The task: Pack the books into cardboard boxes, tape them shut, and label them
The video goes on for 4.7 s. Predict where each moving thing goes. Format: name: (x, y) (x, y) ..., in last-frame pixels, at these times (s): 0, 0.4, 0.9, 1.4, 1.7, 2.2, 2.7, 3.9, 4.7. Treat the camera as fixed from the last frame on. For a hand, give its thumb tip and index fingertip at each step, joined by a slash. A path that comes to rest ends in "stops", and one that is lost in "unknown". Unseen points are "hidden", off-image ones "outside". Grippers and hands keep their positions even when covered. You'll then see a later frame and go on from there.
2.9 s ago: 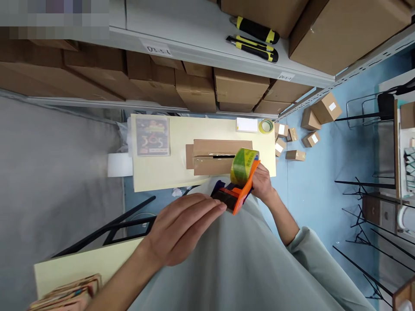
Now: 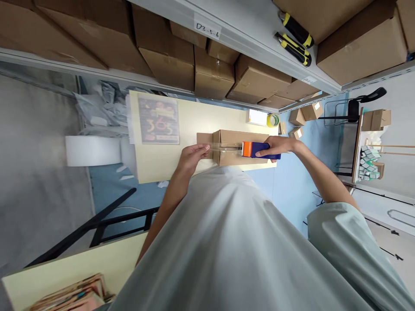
orange and blue tape dispenser: (259, 149) (255, 149) (253, 149) (253, 149) (252, 149) (268, 147) (286, 149) (279, 142) (238, 2)
long brown cardboard box: (239, 148) (239, 148) (242, 149) (245, 149) (248, 149) (249, 147) (252, 146) (250, 148) (243, 148)
left hand: (213, 146)/(208, 146) (219, 145)/(214, 145) (222, 144)/(215, 151) unknown
right hand: (255, 159)/(267, 159) (248, 157)/(263, 158) (246, 157)/(254, 154) (249, 155)/(258, 156) (248, 154)/(258, 155) (268, 154)/(272, 153) (285, 154)/(290, 154) (278, 146)/(281, 147) (234, 19)/(252, 19)

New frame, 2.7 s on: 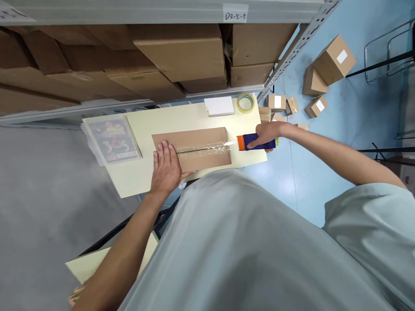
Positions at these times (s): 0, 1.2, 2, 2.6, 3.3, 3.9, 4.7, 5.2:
orange and blue tape dispenser: (257, 142) (249, 132) outside outside outside stops
long brown cardboard box: (193, 150) (183, 158) (170, 161) (172, 161) (180, 154) stops
left hand: (199, 166)/(171, 145) (201, 170)/(175, 144) (199, 171)/(179, 147) (197, 169)/(177, 147) (198, 171)/(181, 147) (199, 174)/(185, 149) (181, 155)/(152, 144) unknown
right hand: (246, 152)/(261, 149) (239, 141)/(250, 140) outside outside (213, 166)/(211, 148) (209, 162)/(209, 146) (218, 147)/(235, 135) (219, 145)/(233, 132)

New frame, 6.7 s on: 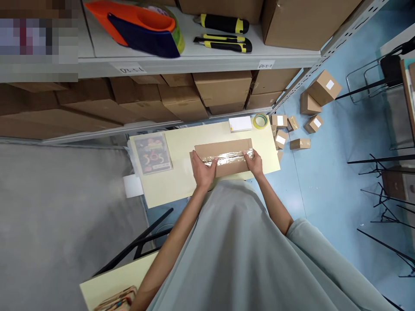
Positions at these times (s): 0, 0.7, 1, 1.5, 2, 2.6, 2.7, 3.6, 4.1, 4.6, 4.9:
long brown cardboard box: (224, 158) (226, 158) (227, 160) (211, 153) (212, 160) (205, 152) (204, 149) (207, 155) stops
left hand: (217, 158)/(194, 149) (208, 157)/(198, 150) (202, 158)/(200, 151) (189, 179)/(181, 166) (187, 171)/(182, 164) (171, 168)/(172, 162) (176, 170)/(177, 168) (175, 175)/(176, 166) (177, 171)/(168, 164) (176, 172)/(164, 165) (176, 173)/(165, 166)
right hand: (243, 152)/(247, 149) (242, 150)/(253, 141) (250, 150)/(255, 144) (242, 165)/(243, 157) (238, 162)/(242, 156) (239, 155)/(245, 148) (238, 158)/(244, 150) (243, 158)/(241, 156) (239, 158)/(240, 158) stops

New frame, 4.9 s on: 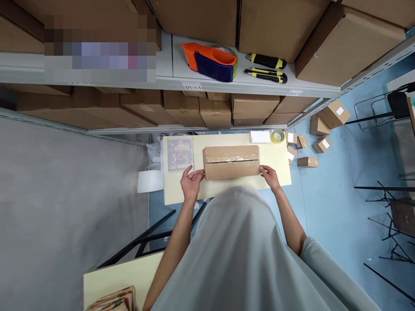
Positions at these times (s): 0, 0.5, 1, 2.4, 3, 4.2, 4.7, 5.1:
long brown cardboard box: (231, 162) (231, 161) (232, 169) (231, 156) (233, 158) (243, 163) stops
book in translucent wrap: (180, 154) (180, 154) (180, 154) (180, 154) (180, 154) (181, 152) (171, 152) (159, 155)
left hand: (201, 173)/(192, 166) (203, 170)/(193, 166) (203, 169)/(193, 167) (198, 170)/(198, 168) (182, 176)/(179, 173) (180, 168)/(177, 155) (171, 163)/(169, 155) (140, 156)/(149, 157)
right hand: (259, 167)/(258, 168) (258, 171)/(258, 167) (252, 179)/(255, 163) (252, 138)/(252, 135) (255, 150)/(257, 142) unknown

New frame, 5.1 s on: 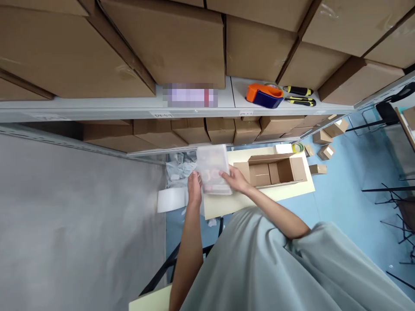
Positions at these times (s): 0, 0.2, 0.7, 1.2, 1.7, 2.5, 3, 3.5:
long brown cardboard box: (271, 172) (271, 172) (271, 172) (271, 172) (271, 172) (271, 172) (260, 170) (263, 171)
book in translucent wrap: (213, 168) (248, 177) (289, 179) (298, 176) (302, 169) (304, 172) (317, 169) (317, 163)
left hand: (198, 170)/(200, 171) (229, 173)/(227, 173) (279, 174)/(276, 174) (296, 175)/(287, 172) (309, 174)/(295, 172) (313, 174)/(304, 168) (275, 182)/(270, 175) (267, 190)/(273, 186)
right hand: (216, 172)/(217, 170) (260, 180)/(253, 176) (302, 183)/(291, 177) (315, 177)/(301, 171) (303, 178)/(308, 157) (309, 176)/(301, 155) (314, 160)/(299, 161) (324, 165)/(309, 147)

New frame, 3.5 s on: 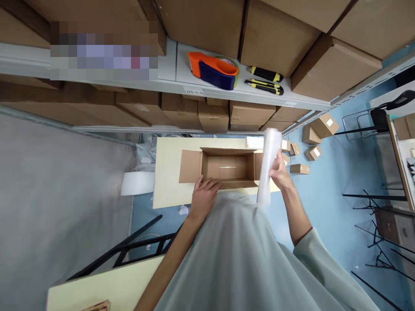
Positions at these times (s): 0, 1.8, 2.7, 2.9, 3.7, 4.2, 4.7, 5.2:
book in translucent wrap: (268, 165) (230, 167) (230, 167) (230, 167) hidden hidden hidden hidden
right hand: (265, 168)/(266, 145) (259, 176)/(269, 163) (252, 157)/(252, 149) (250, 152)/(251, 144) (253, 162)/(252, 161) (250, 166)/(251, 162) (249, 164)/(249, 160) (247, 159)/(247, 154)

